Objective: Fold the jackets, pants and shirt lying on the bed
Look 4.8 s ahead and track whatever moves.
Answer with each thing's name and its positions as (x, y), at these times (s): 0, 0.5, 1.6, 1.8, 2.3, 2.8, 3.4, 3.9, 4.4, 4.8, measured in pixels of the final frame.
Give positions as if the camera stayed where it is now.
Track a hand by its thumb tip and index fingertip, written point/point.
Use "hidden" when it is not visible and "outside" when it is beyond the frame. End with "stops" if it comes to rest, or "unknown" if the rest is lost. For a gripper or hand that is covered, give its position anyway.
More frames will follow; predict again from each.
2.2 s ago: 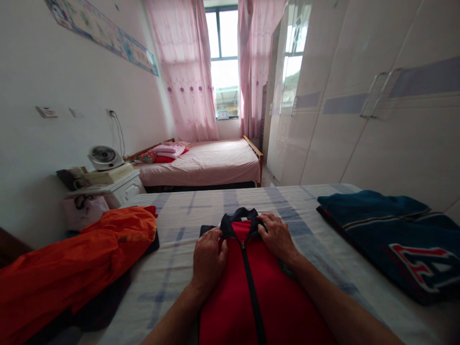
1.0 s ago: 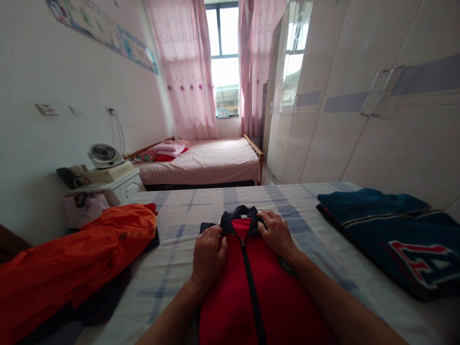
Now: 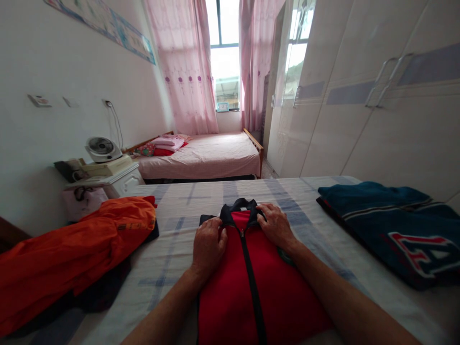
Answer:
red zip jacket with white shoulders and green badge: (252, 274) (252, 273) (253, 279) (255, 279) (254, 276) (267, 263) (443, 223) (432, 221) (309, 205) (309, 205)
orange hooded jacket: (78, 253) (78, 253) (78, 253) (78, 253) (78, 253) (78, 253) (78, 253) (78, 253) (78, 253) outside
left hand: (221, 231)/(225, 224) (222, 231)/(225, 224) (222, 228)/(223, 224) (222, 229)/(223, 225) (208, 234)/(199, 224) (237, 241)/(234, 233) (359, 201)/(357, 186) (311, 221)/(309, 214) (180, 230)/(183, 221) (97, 236)/(95, 228)
right hand: (259, 214)/(256, 208) (259, 215)/(255, 208) (280, 224)/(280, 227) (280, 229)/(278, 237) (279, 236)/(272, 235) (295, 243)/(285, 223) (437, 235)/(438, 230) (445, 238)/(445, 230) (340, 213)/(340, 195) (271, 235)/(270, 224)

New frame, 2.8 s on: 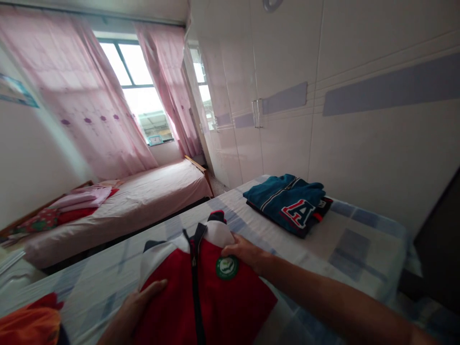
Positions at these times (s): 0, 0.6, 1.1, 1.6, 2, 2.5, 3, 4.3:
red zip jacket with white shoulders and green badge: (201, 287) (282, 197) (280, 198) (218, 219) stops
orange hooded jacket: (30, 324) (30, 324) (30, 324) (30, 324) hidden hidden outside hidden
left hand: (175, 284)/(174, 276) (262, 195)/(259, 185) (241, 224)/(241, 218) (104, 316)/(110, 300) outside (85, 284)/(93, 294) (130, 343)/(138, 313) unknown
right hand: (224, 254)/(217, 238) (298, 200)/(300, 195) (300, 200)/(302, 194) (252, 209)/(251, 196) (214, 255)/(215, 244) (216, 257)/(212, 250) unknown

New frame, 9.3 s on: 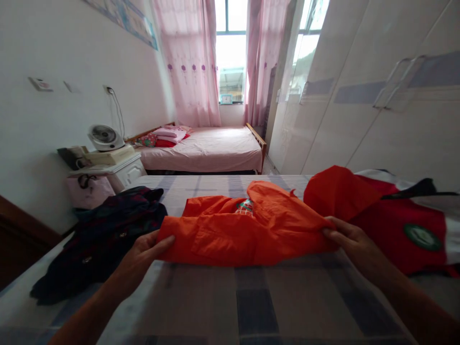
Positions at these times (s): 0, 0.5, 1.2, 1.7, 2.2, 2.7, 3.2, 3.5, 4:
orange hooded jacket: (255, 228) (265, 251) (262, 254) (258, 257) (257, 257) (253, 284) (255, 290) (252, 283) (257, 269)
left hand: (176, 236)/(183, 230) (178, 252)/(178, 238) (194, 264)/(201, 248) (203, 209)/(198, 200) (233, 212)/(231, 199) (242, 321)/(238, 321) (239, 325)/(236, 326) (231, 315)/(239, 314) (225, 304)/(236, 303)
right hand: (326, 230)/(315, 225) (356, 265)/(339, 248) (269, 234)/(261, 226) (286, 193)/(283, 197) (281, 209)/(282, 201) (315, 223)/(305, 223) (268, 237)/(269, 237) (270, 219)/(269, 226) (275, 160)/(277, 151)

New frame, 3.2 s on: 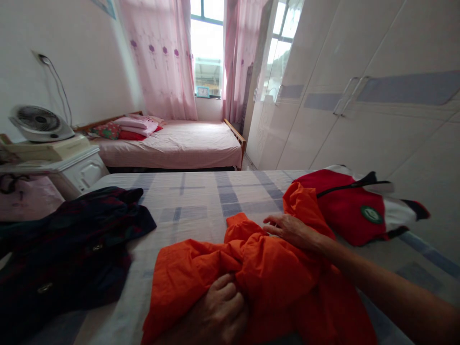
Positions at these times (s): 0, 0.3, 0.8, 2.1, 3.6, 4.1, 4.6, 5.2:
orange hooded jacket: (259, 280) (257, 274) (255, 260) (242, 247) (241, 250) (241, 240) (243, 238) (238, 238)
left hand: (250, 316)/(247, 318) (243, 308)/(248, 306) (236, 300)/(245, 296) (177, 221)/(178, 205) unknown
right hand: (264, 229)/(262, 229) (265, 212)/(263, 219) (267, 157)/(267, 148) (288, 195)/(285, 181) (301, 227)/(298, 228) (306, 235)/(303, 223) (308, 236)/(301, 222) (276, 231)/(270, 217)

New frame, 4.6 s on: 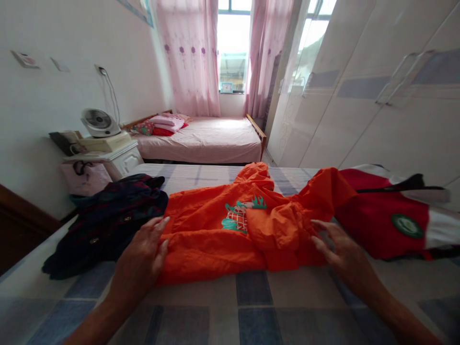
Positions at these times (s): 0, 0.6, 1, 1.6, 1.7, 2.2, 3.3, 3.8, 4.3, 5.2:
orange hooded jacket: (244, 228) (242, 229) (243, 230) (244, 229) (244, 229) (247, 230) (239, 233) (238, 234) (235, 230) (246, 237)
left hand: (171, 241)/(174, 221) (200, 250)/(203, 233) (273, 242)/(268, 246) (270, 240)/(266, 243) (278, 241)/(274, 241) (216, 222)/(218, 218) (218, 250)/(222, 227) (192, 202)/(193, 195) (187, 192)/(187, 191) (175, 234)/(185, 231)
right hand: (315, 236)/(310, 222) (283, 228)/(278, 214) (286, 226)/(281, 211) (292, 222)/(290, 204) (292, 222)/(290, 204) (287, 227)/(288, 207) (259, 244)/(251, 225) (278, 192)/(272, 188) (264, 172)/(264, 178) (297, 216)/(285, 211)

